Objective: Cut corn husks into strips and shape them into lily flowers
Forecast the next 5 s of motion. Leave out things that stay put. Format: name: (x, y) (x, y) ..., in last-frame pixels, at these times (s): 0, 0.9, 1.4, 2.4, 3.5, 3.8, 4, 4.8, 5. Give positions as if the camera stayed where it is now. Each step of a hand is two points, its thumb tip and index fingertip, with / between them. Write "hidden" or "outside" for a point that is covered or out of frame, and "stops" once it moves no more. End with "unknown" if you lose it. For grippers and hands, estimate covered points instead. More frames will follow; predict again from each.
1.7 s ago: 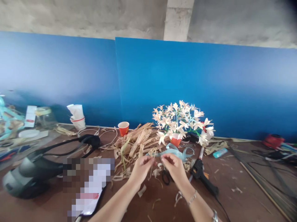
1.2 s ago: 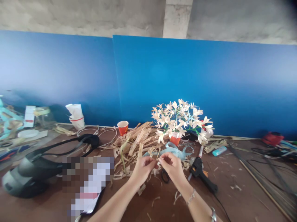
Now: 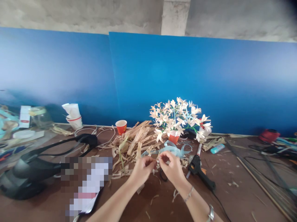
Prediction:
black hot glue gun: (198, 170) (198, 170) (198, 170) (198, 170) (196, 168) (189, 160) (168, 164) (166, 167) (166, 167)
small corn husk lily flower: (157, 159) (159, 156) (158, 154) (161, 160) (159, 156) (157, 153) (155, 151) stops
right hand: (160, 158)/(159, 159) (163, 152)/(163, 156) (180, 150)/(180, 151) (163, 158)/(161, 159) (203, 179)/(203, 171) (189, 165)/(189, 161) (171, 167)/(172, 168) (170, 170)/(168, 171) (170, 170)/(168, 171)

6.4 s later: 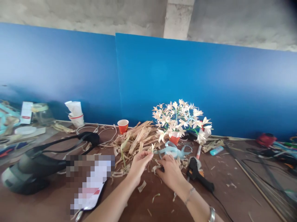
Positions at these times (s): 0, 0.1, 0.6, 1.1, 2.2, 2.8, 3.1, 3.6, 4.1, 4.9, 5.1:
black hot glue gun: (196, 173) (196, 173) (196, 173) (196, 173) (196, 173) (194, 169) (191, 159) (169, 167) (169, 167) (173, 165) (191, 165)
small corn husk lily flower: (153, 149) (152, 148) (156, 152) (159, 157) (159, 158) (158, 151) (156, 150) (156, 151) (157, 150) (157, 151) (155, 150)
right hand: (159, 168)/(158, 164) (158, 169)/(156, 166) (164, 158)/(163, 158) (164, 158)/(161, 159) (163, 159)/(161, 158) (201, 180)/(200, 172) (191, 166)/(190, 161) (169, 170)/(169, 169) (169, 169)/(169, 170) (176, 168)/(174, 166) (194, 174)/(191, 164)

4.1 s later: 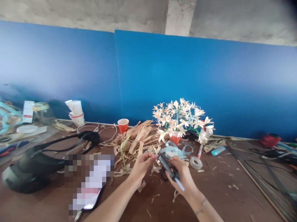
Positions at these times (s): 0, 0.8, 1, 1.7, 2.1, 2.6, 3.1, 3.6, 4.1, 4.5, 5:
black hot glue gun: (169, 168) (173, 165) (192, 166) (198, 171) (198, 171) (198, 171) (198, 171) (198, 171) (198, 171) (196, 170) (191, 160)
right hand: (169, 170)/(169, 170) (176, 169)/(175, 166) (194, 174)/(192, 165) (162, 168)/(156, 167) (161, 167)/(157, 168) (161, 157)/(162, 158) (162, 156)/(161, 158) (162, 155)/(161, 158) (170, 153)/(170, 149) (207, 179)/(206, 172) (192, 167)/(189, 163)

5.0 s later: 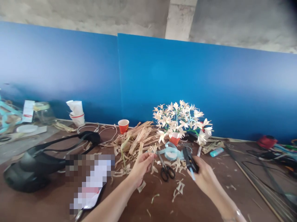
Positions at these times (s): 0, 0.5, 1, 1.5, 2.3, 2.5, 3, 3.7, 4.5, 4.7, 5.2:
black hot glue gun: (190, 161) (168, 165) (168, 167) (195, 167) (197, 170) (197, 170) (197, 170) (197, 170) (196, 171) (195, 168) (170, 164)
small corn husk lily flower: (154, 150) (154, 150) (155, 150) (156, 151) (162, 158) (162, 158) (161, 158) (162, 157) (159, 152) (158, 151) (155, 148)
left hand: (156, 154)/(156, 159) (156, 154)/(155, 160) (156, 154)/(154, 161) (158, 155)/(157, 160) (162, 163)/(160, 165) (162, 163)/(159, 161) (160, 163)/(157, 162) (160, 163)/(158, 163) (158, 158)/(158, 162) (157, 157)/(157, 161) (155, 154)/(155, 159)
right hand: (191, 168)/(189, 164) (167, 167)/(167, 169) (167, 168)/(166, 170) (202, 176)/(198, 169) (166, 155)/(166, 157) (165, 154)/(165, 157) (163, 155)/(164, 157) (165, 154)/(165, 157) (203, 179)/(202, 170) (203, 177)/(200, 169) (169, 165)/(168, 165)

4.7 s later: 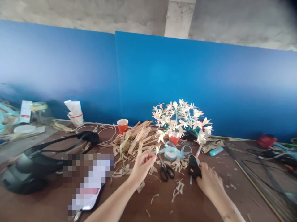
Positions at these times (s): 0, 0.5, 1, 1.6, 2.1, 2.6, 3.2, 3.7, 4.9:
black hot glue gun: (194, 168) (170, 164) (167, 165) (167, 165) (167, 165) (185, 164) (198, 171) stops
small corn husk lily flower: (157, 150) (154, 148) (154, 148) (155, 148) (155, 148) (152, 146) (150, 145) (150, 145) (157, 151)
left hand: (156, 157)/(156, 161) (155, 154)/(154, 158) (155, 154)/(155, 158) (155, 154)/(155, 157) (155, 154)/(155, 157) (152, 152)/(152, 156) (150, 151)/(151, 154) (151, 151)/(151, 155) (156, 156)/(156, 159)
right hand: (202, 176)/(200, 168) (169, 165)/(167, 165) (167, 165)/(165, 165) (166, 164)/(165, 165) (167, 165)/(166, 165) (189, 172)/(186, 165) (162, 166)/(159, 168) (160, 169)/(155, 167) (163, 154)/(162, 157)

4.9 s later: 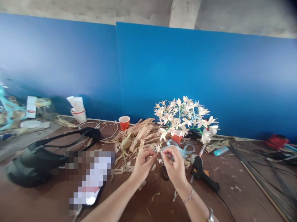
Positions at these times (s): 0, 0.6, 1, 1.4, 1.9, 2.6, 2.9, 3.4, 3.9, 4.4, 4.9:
black hot glue gun: (200, 171) (200, 171) (200, 171) (199, 170) (193, 161) (168, 162) (168, 163) (169, 160) (203, 168) (202, 173) (202, 173)
small corn husk lily flower: (158, 149) (158, 149) (154, 146) (151, 144) (152, 145) (154, 147) (154, 146) (154, 146) (151, 143) (149, 142) (151, 145)
left hand: (157, 155)/(157, 157) (157, 155)/(157, 158) (153, 151)/(154, 154) (152, 150)/(153, 153) (153, 151)/(154, 154) (155, 153)/(155, 156) (155, 153)/(155, 156) (155, 153)/(155, 157) (152, 150)/(152, 155) (150, 149)/(150, 154) (152, 151)/(152, 152)
right hand: (165, 153)/(164, 156) (164, 154)/(164, 153) (172, 152)/(172, 148) (209, 180)/(210, 176) (192, 165)/(191, 160) (169, 163)/(170, 167) (169, 164)/(169, 167) (172, 164)/(170, 163) (207, 177)/(206, 168) (160, 164)/(159, 162) (167, 149)/(166, 150)

